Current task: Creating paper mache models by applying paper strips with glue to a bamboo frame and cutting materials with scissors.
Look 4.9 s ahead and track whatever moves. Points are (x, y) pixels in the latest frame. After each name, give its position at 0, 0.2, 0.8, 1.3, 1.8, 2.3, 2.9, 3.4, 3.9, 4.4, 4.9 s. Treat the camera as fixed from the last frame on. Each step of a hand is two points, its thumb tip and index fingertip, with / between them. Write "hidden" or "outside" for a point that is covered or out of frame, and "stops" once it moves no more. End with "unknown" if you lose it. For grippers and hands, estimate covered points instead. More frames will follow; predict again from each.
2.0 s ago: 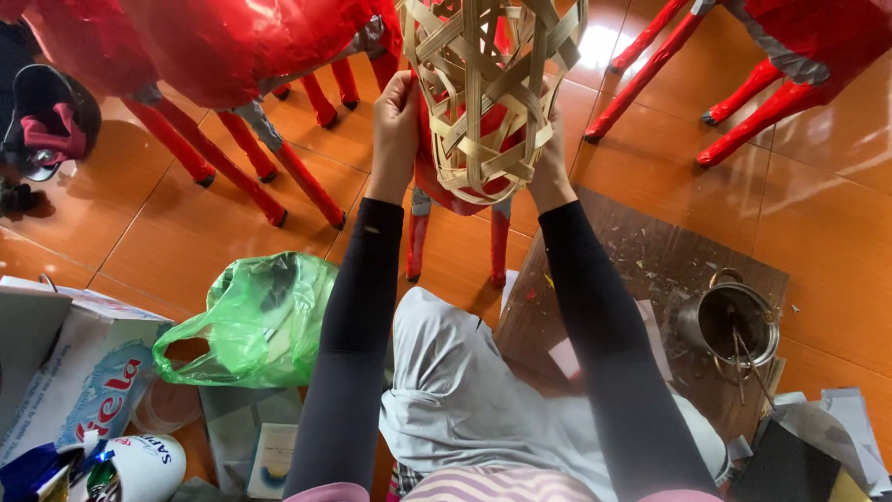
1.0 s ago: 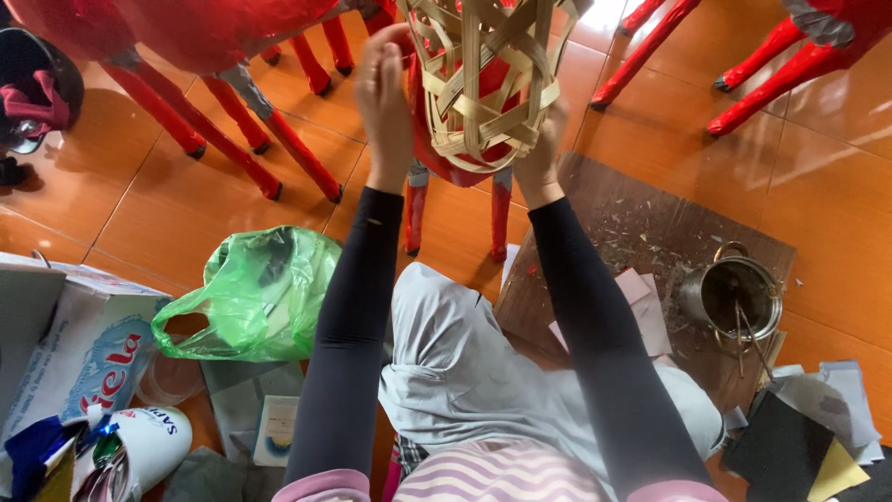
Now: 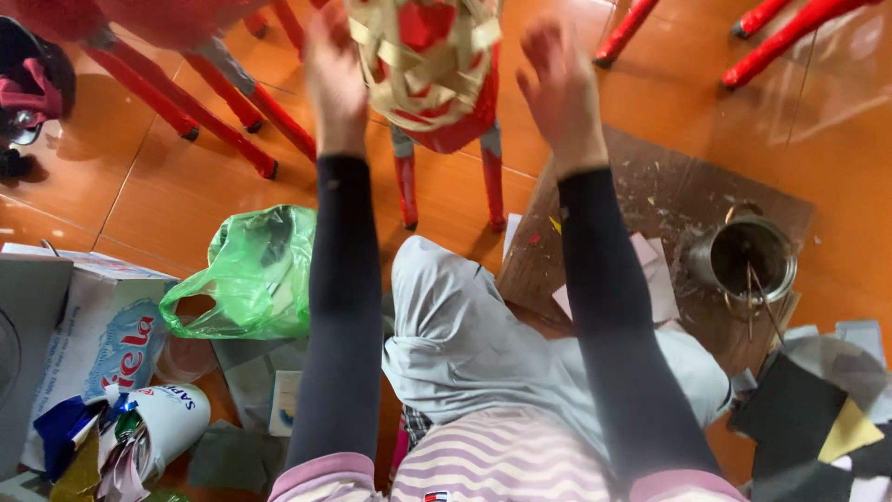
thin glue brush: (750, 303) (750, 303) (750, 303) (758, 279) (702, 262) (574, 268) (562, 331) (577, 262) (688, 266) (732, 300) (732, 300)
red paper strip with white back: hidden (607, 272) (607, 272) (607, 272) (555, 280) (551, 265) (554, 256) (552, 258) (560, 259) (554, 241) (353, 3)
left hand: (308, 23)/(320, 14) (342, 155)/(358, 166) (563, 297)/(550, 272) (550, 296)/(548, 278) (533, 285)/(542, 284) (540, 295)/(545, 293) (537, 290)/(545, 294) (535, 288)/(543, 295) (529, 303)/(542, 293) (537, 237)/(544, 225) outside
right hand: (515, 59)/(524, 34) (555, 206)/(540, 206) (612, 315)/(614, 302) (733, 309)/(754, 289) (688, 312)/(677, 299) (588, 297)/(579, 281) (578, 365)/(572, 349) (582, 304)/(581, 282) (685, 280)/(678, 272) (565, 253)/(572, 225) outside

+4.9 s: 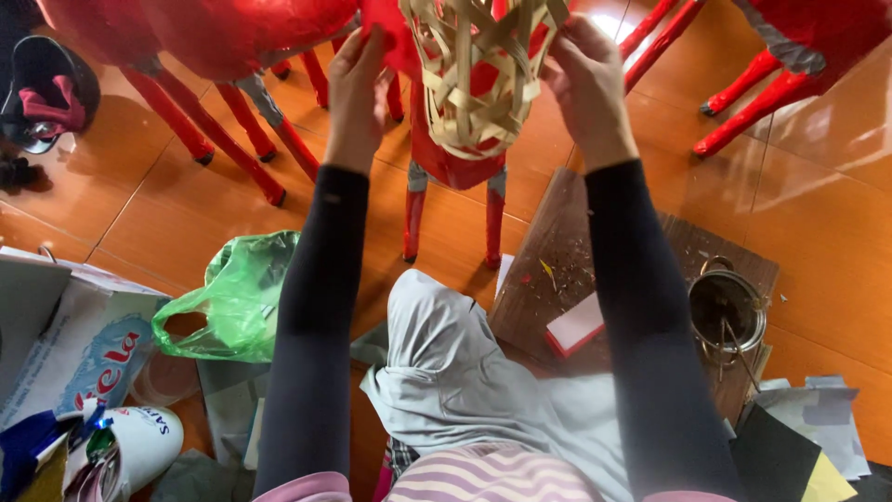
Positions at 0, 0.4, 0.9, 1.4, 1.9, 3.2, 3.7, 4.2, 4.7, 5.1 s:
thin glue brush: (722, 350) (722, 350) (722, 350) (722, 350) (722, 350) (733, 307) (697, 297) (587, 291) (555, 280) (539, 341)
red paper strip with white back: (396, 36) (472, 23) (478, 47) (479, 56) hidden hidden hidden hidden hidden hidden
red paper strip with white back: (580, 322) (580, 322) (580, 322) (580, 322) (580, 322) (580, 322) (560, 286) (538, 295) (532, 293) (535, 285)
left hand: (377, 34)/(385, 29) (429, 13)/(440, 0) (430, 0)/outside (413, 44)/(426, 35) (380, 44)/(385, 30) (565, 322)/(555, 297) (543, 317)/(535, 310) (530, 324)/(532, 312) (523, 324)/(533, 325) (523, 316)/(529, 318)
right hand: (553, 36)/(543, 21) (534, 43)/(520, 31) (549, 95)/(523, 76) (535, 84)/(512, 72) (523, 49)/(504, 46) (700, 341)/(725, 321) (660, 338)/(657, 328) (602, 332)/(596, 317) (560, 333)/(558, 307) (562, 382)/(555, 371)

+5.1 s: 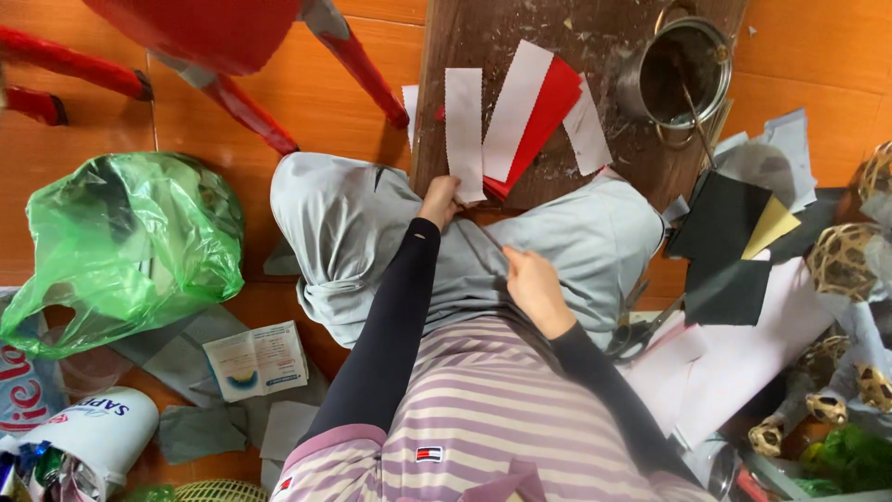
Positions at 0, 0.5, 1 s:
thin glue brush: (482, 233) (482, 137) (669, 160)
red paper strip with white back: (464, 134) (462, 143) (464, 161)
left hand: (460, 178)/(468, 177) (459, 183)/(468, 182) (466, 201)/(468, 176)
right hand: (517, 261)/(508, 249) (495, 174)/(485, 148) (634, 148)/(629, 144)

